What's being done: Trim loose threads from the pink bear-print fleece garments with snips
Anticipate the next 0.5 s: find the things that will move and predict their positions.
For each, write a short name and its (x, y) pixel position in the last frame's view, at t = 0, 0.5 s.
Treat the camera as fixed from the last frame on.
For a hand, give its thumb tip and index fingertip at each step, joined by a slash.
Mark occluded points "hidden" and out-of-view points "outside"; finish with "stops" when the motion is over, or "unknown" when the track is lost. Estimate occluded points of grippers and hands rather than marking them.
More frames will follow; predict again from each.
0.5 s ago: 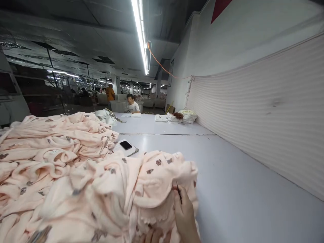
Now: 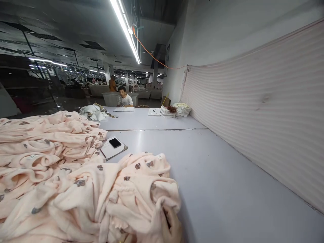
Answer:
black thread snips: (167, 217) (188, 189)
pink bear-print fleece garment: (144, 196) (145, 181)
right hand: (162, 209)/(159, 205) (179, 187)/(179, 189)

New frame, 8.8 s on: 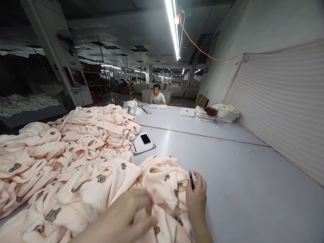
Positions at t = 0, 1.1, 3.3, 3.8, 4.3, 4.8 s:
black thread snips: (192, 180) (215, 219) (157, 229) (163, 225) (161, 223) (156, 223)
pink bear-print fleece garment: (162, 196) (165, 197) (156, 210) (157, 209) (154, 209) (154, 209)
left hand: (150, 216)/(151, 213) (183, 214)/(186, 201) unknown
right hand: (189, 179)/(190, 173) (204, 212)/(201, 213) (156, 229)/(152, 219) (159, 220)/(157, 226) (154, 221)/(155, 220) (150, 221)/(148, 221)

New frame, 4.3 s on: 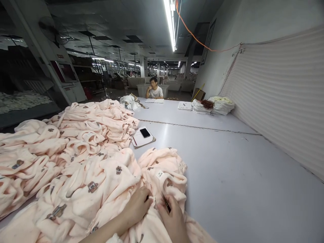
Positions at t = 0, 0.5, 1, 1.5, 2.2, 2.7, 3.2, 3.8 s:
black thread snips: (167, 204) (162, 204) (161, 207) (162, 207) hidden hidden (187, 188) (187, 198)
pink bear-print fleece garment: (159, 192) (160, 193) (159, 193) (160, 191) (168, 174) (166, 180) (163, 185) (166, 185)
left hand: (150, 198)/(151, 202) (148, 199)/(149, 204) (148, 199)/(150, 204) (148, 202)/(149, 206) (173, 194)/(175, 186) (169, 196)/(170, 204) (163, 220)/(165, 191) (171, 219)/(165, 223)
right hand: (160, 203)/(161, 201) (157, 203)/(154, 203) stops

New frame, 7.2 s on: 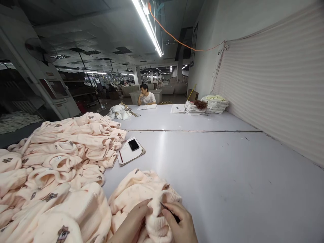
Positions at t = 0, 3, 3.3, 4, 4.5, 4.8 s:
black thread snips: (171, 213) hidden outside outside outside outside
pink bear-print fleece garment: (144, 202) hidden outside outside outside outside

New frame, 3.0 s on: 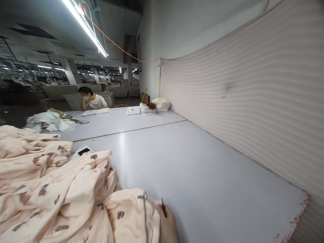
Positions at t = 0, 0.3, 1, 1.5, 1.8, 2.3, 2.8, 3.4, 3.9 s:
black thread snips: hidden (157, 237) outside outside (142, 242) outside outside outside outside
pink bear-print fleece garment: hidden (129, 237) outside outside outside outside outside outside outside

